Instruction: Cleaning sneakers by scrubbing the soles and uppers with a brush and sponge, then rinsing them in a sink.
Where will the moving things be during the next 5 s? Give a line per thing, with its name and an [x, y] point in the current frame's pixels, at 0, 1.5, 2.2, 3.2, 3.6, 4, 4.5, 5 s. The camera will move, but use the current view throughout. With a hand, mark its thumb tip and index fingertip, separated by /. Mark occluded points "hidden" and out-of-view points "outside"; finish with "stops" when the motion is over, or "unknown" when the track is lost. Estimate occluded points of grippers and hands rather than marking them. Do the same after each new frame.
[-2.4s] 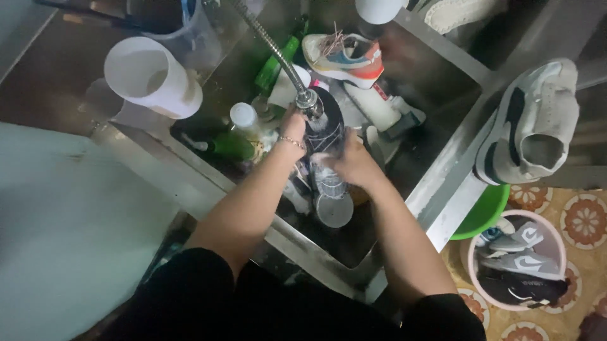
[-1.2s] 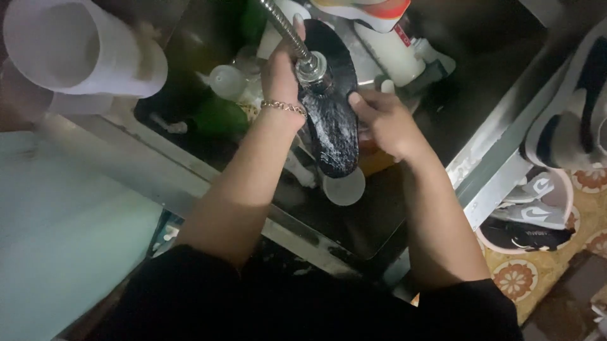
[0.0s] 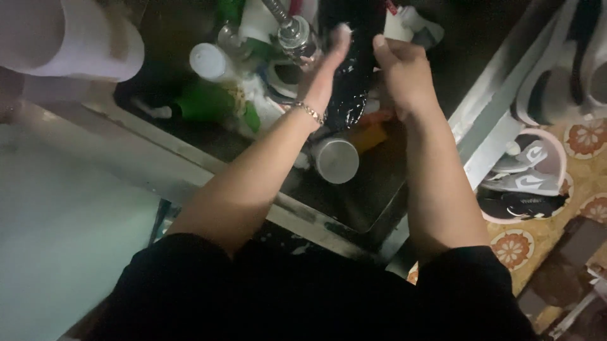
black and white Fendi sneaker: [349, 57] [358, 50] [334, 57] [342, 27] [338, 22] [338, 27] [329, 26] [320, 26]
yellow block scrub brush: [367, 138] [413, 53] [390, 55] [427, 71] [384, 77] [396, 67] [382, 78] [371, 89]
left hand: [334, 36]/[330, 39] [323, 47]/[323, 53] [305, 68]/[317, 78] [355, 52]/[353, 52] [353, 53]/[345, 63] [363, 73]/[357, 68] [356, 75]/[334, 83] [343, 71]/[331, 79]
right hand: [377, 38]/[376, 64] [403, 39]/[400, 39] [376, 45]/[376, 34] [411, 66]/[467, 36] [377, 71]/[408, 36] [386, 62]/[418, 29] [377, 70]/[408, 38] [366, 83]/[395, 51]

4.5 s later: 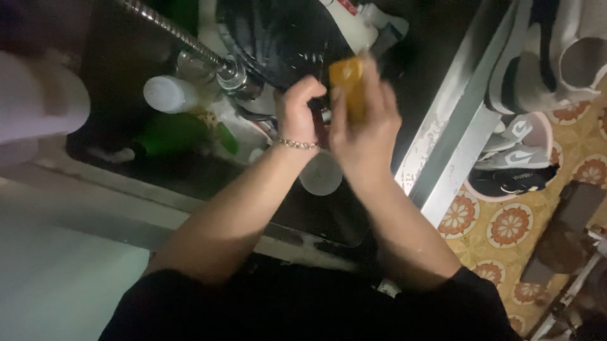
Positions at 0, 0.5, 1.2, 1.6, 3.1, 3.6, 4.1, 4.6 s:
black and white Fendi sneaker: [285, 45] [275, 46] [277, 46] [320, 67] [276, 101] [273, 92] [288, 83] [295, 99]
yellow block scrub brush: [350, 90] [340, 103] [342, 89] [424, 42] [336, 85] stops
left hand: [322, 91]/[301, 103] [308, 88]/[297, 98] [320, 94]/[304, 104] [310, 80]/[319, 79] [272, 129]/[263, 113] [248, 109]/[242, 97] [278, 84]/[270, 115] [298, 136]/[288, 146]
right hand: [341, 86]/[367, 49] [332, 102]/[356, 64] [328, 90]/[356, 50] [417, 42]/[446, 13] [270, 93]/[283, 93] [280, 81]/[290, 56] [298, 67]/[300, 47] [287, 62]/[275, 73]

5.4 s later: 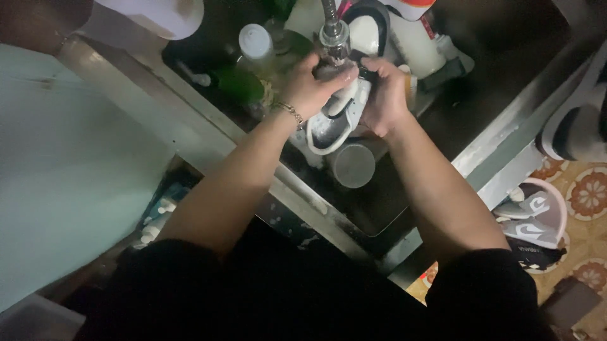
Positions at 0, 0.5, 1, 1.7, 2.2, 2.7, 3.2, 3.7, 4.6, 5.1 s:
black and white Fendi sneaker: [349, 83] [343, 84] [347, 89] [351, 89] [345, 93] [345, 89] [359, 96] [351, 80] [342, 82] [347, 86]
orange-handled brush with white head: hidden [377, 132] [377, 132] [377, 132] [385, 118] [396, 99] [411, 73] [372, 69] [372, 57] [382, 40]
left hand: [356, 72]/[335, 72] [348, 70]/[334, 62] [352, 65]/[337, 68] [342, 137]/[339, 104] [358, 128]/[336, 114] [354, 125]/[346, 99] [371, 117]/[360, 102] [368, 113]/[360, 79] [359, 111]/[360, 87] [369, 121]/[360, 93]
right hand: [363, 63]/[339, 55] [336, 99]/[334, 86] [344, 88]/[336, 89] [368, 59]/[358, 64] [376, 110]/[391, 113] [383, 117]/[379, 116] [411, 65]/[425, 91] [374, 57]/[390, 85] [357, 68]/[378, 88] [376, 56]/[393, 82]

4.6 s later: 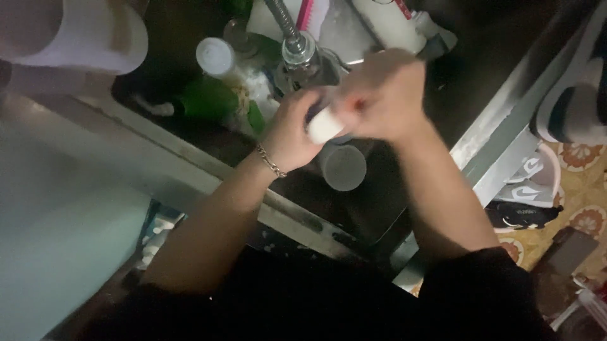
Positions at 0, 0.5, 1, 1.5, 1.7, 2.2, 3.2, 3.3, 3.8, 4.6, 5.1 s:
black and white Fendi sneaker: [321, 95] [326, 98] [332, 104] [309, 112] [315, 87] [324, 84] [366, 41] [366, 40] [361, 47] [359, 47] [356, 54]
orange-handled brush with white head: [349, 109] [358, 100] [397, 50] [386, 77] stops
left hand: [343, 124]/[341, 98] [355, 132]/[342, 103] [347, 131]/[333, 99] [319, 131]/[307, 107] [312, 119]/[298, 94] [307, 114]/[298, 86] [298, 62]/[293, 62] [313, 62]/[298, 62] [332, 67]/[335, 44] [342, 53]/[317, 52] [348, 54]/[319, 49]
right hand: [335, 82]/[360, 98] [353, 67]/[375, 91] [387, 41]/[408, 61] [314, 78]/[304, 102] [321, 68]/[321, 80] [325, 61]/[339, 74] [346, 43]/[386, 51] [344, 39]/[384, 52] [350, 42]/[369, 61] [346, 51]/[335, 63] [348, 45]/[333, 59]

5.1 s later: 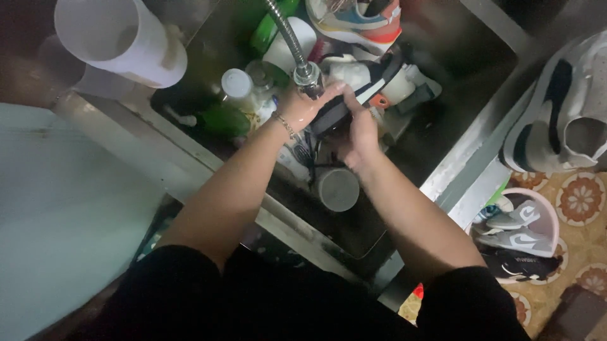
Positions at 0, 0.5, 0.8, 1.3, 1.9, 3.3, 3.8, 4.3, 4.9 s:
black and white Fendi sneaker: [351, 87] [349, 88] [346, 94] [344, 95] [379, 70] [320, 114] [325, 106] [333, 106] [352, 81]
left hand: [344, 87]/[322, 83] [341, 80]/[320, 81] [333, 84]/[316, 77] [342, 78]/[340, 71] [349, 94]/[337, 106] [290, 135]/[313, 123] [305, 133]/[326, 122] [302, 127]/[310, 116] [323, 98]/[321, 95]
right hand: [342, 76]/[332, 90] [335, 81]/[333, 94] [341, 84]/[332, 95] [348, 90]/[337, 97] [365, 87]/[429, 57] [334, 145]/[330, 121] [325, 134]/[330, 98] [325, 114]/[342, 98] [350, 84]/[371, 71]

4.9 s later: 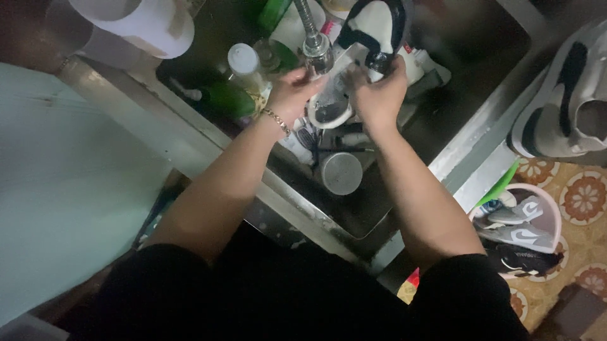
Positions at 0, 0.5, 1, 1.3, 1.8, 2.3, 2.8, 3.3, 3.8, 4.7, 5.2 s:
black and white Fendi sneaker: [358, 62] [382, 78] [288, 126] [278, 182] [291, 207] [326, 233] [327, 236] [327, 234] [326, 239] [320, 240] [354, 100]
orange-handled brush with white head: [369, 81] [369, 81] [369, 81] [369, 81] [365, 137] [362, 189] [337, 211] [331, 215] [338, 226] [410, 169] hidden
left hand: [328, 77]/[326, 75] [344, 100]/[317, 71] [240, 112]/[237, 97] [252, 137]/[264, 125] [278, 116]/[302, 152] [332, 163]/[341, 161] [335, 171]/[338, 169] [335, 170]/[333, 176] [334, 171]/[334, 178] [340, 177]/[344, 182] [305, 80]/[311, 84]
right hand: [356, 64]/[378, 52] [370, 74]/[378, 74] [338, 180]/[337, 166] [364, 93]/[358, 73] [384, 88]/[388, 87] [361, 165]/[377, 183] [342, 190]/[351, 200] [334, 191]/[345, 199] [339, 200]/[343, 205] [419, 142]/[418, 165] [478, 144]/[457, 148]

